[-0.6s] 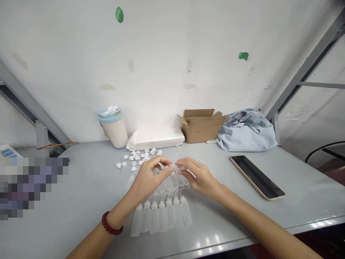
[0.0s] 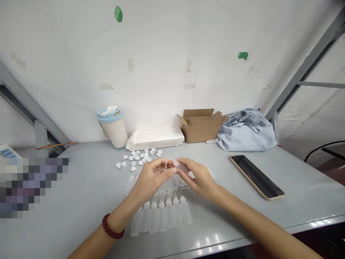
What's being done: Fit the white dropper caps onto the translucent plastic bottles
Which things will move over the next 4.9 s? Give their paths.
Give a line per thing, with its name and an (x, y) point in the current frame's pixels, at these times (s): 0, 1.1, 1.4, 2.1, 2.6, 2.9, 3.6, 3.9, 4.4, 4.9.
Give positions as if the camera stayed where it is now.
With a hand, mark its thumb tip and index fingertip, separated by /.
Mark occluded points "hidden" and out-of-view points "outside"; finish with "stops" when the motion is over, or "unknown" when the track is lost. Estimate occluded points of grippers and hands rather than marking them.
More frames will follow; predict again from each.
translucent plastic bottle: (183, 169) (191, 191) (194, 205) stops
translucent plastic bottle: (211, 142) (211, 142) (211, 142) (211, 142) (212, 142) (215, 142) (190, 156) (182, 167) stops
thin white cap tether: hidden hidden hidden hidden (178, 147) (178, 146) (166, 159) (167, 168) (167, 165) (169, 165)
left hand: (176, 168)/(177, 166) (195, 201)/(194, 182) (200, 226)/(196, 205) (174, 165)/(174, 167) (175, 147)/(176, 150) (175, 147)/(176, 150) (167, 158)/(166, 157) (172, 164)/(172, 162) (174, 163)/(175, 167) (178, 169)/(178, 168)
right hand: (179, 171)/(174, 164) (192, 185)/(199, 197) (200, 201)/(206, 210) (204, 152)/(203, 156) (217, 148)/(208, 140) (219, 149)/(210, 143) (185, 157)/(182, 150) (174, 172)/(172, 163) (175, 172)/(175, 162) (177, 172)/(174, 161)

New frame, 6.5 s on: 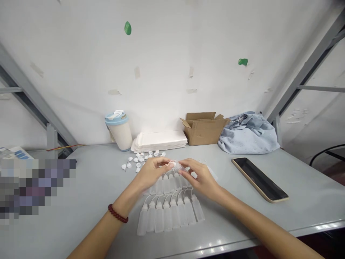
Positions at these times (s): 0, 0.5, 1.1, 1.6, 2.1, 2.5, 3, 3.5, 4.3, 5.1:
translucent plastic bottle: (181, 168) (185, 169) (184, 169) (186, 168) (186, 167) (187, 167) (186, 168) (186, 168) (185, 167) (202, 147)
white dropper cap: (171, 165) (177, 170) (177, 171) (178, 169) (178, 168) (178, 168) (178, 170) (178, 170) (178, 169) (197, 147)
left hand: (174, 163)/(177, 164) (178, 169)/(180, 172) (180, 166)/(178, 180) (181, 169)/(181, 169) (180, 168)/(182, 172) (180, 167)/(180, 178) (180, 167)/(183, 176) (183, 171)/(182, 181) (180, 171)/(179, 178) (162, 161)/(165, 165)
right hand: (180, 171)/(175, 165) (185, 169)/(179, 161) (183, 170)/(181, 163) (185, 165)/(184, 163) (185, 165)/(184, 163) (184, 168)/(183, 165) (183, 170)/(181, 167) (185, 169)/(183, 167) (185, 165)/(183, 170) (203, 148)/(202, 146)

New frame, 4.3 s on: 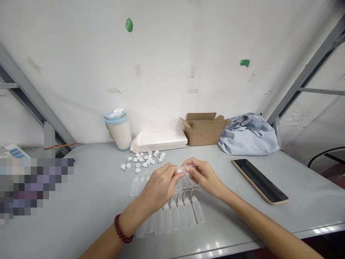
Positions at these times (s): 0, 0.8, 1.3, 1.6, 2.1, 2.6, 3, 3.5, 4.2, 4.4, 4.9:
translucent plastic bottle: (187, 168) (203, 148) stops
translucent plastic bottle: hidden (211, 175) (211, 175) (212, 175) (211, 157) (188, 172) (189, 173) (189, 172) (186, 167) stops
white dropper cap: (180, 170) (197, 148) (200, 150) stops
white dropper cap: hidden hidden hidden hidden (164, 166) (175, 165) (178, 172) (179, 169) stops
left hand: (181, 172)/(179, 180) (161, 161)/(164, 166) (167, 163)/(166, 169) (168, 161)/(167, 165) (171, 166)/(167, 169) (177, 166)/(178, 163) (182, 175)/(185, 175) (182, 171)/(185, 172) (180, 169)/(180, 169) stops
right hand: (186, 166)/(183, 171) (203, 149)/(202, 147) (207, 156)/(209, 160) (211, 173)/(220, 176) (206, 158)/(211, 162) (188, 168)/(185, 178) (184, 170)/(186, 183) (185, 165)/(187, 181) (183, 168)/(182, 170) (184, 165)/(183, 173) (185, 165)/(183, 173)

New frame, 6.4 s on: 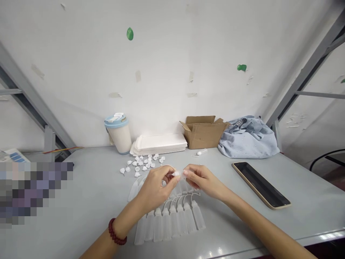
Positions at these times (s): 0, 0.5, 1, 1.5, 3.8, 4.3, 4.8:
translucent plastic bottle: (187, 174) (187, 175) (187, 176) (185, 176) (207, 155) stops
translucent plastic bottle: hidden hidden hidden hidden (206, 179) (201, 163) (183, 176)
white dropper cap: (176, 173) (178, 176) (180, 176) (179, 178) (202, 154) stops
left hand: (179, 176)/(178, 181) (178, 172)/(174, 189) (180, 177)/(177, 189) (182, 180)/(175, 193) unknown
right hand: (183, 170)/(187, 180) (184, 171)/(188, 184) (187, 170)/(192, 182) (186, 173)/(197, 180) (208, 174)/(213, 179) (194, 163)/(200, 170) (184, 172)/(183, 186)

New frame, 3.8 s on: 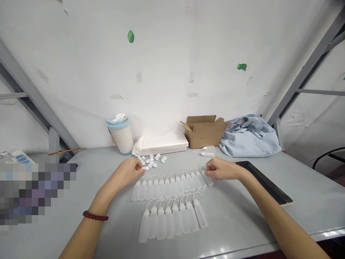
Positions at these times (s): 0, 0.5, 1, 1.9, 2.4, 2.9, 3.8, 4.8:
translucent plastic bottle: (208, 178) (203, 162) (185, 175) (187, 174) (187, 176) (188, 179) (189, 178) (188, 173)
white dropper cap: hidden (170, 169) (174, 168) (179, 173) (178, 175) (179, 177) stops
right hand: (210, 174)/(214, 178) (196, 162)/(202, 169) (185, 172)/(185, 185) (187, 167)/(184, 171) (187, 167)/(184, 173) (187, 169)/(184, 174) (187, 167)/(184, 173) (187, 170)/(185, 173)

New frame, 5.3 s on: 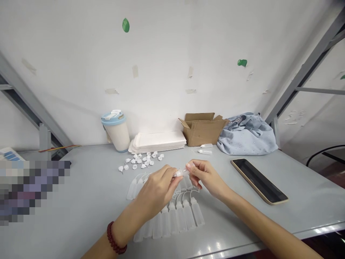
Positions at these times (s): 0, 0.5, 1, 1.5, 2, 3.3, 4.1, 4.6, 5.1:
translucent plastic bottle: (186, 172) (188, 176) (187, 174) (189, 173) (189, 177) (211, 155) (208, 151) (209, 154) (209, 154)
white dropper cap: (178, 173) (180, 179) (179, 176) (181, 175) (185, 181) (205, 156) (203, 151) (204, 154) (204, 154)
white dropper cap: hidden hidden hidden hidden hidden hidden (144, 167) (147, 160) (158, 163)
left hand: (179, 177)/(179, 181) (179, 180)/(178, 190) (182, 180)/(182, 181) (182, 175)/(180, 191) (184, 186)/(184, 190) (143, 165)/(146, 166) (144, 168)/(146, 166) (149, 159)/(150, 158) (161, 163)/(160, 162)
right hand: (186, 163)/(191, 176) (186, 164)/(189, 177) (188, 158)/(192, 173) (184, 168)/(189, 175) (188, 164)/(195, 177) (210, 156)/(212, 154) (207, 153)/(204, 152) (201, 168)/(204, 174) (200, 174)/(207, 176)

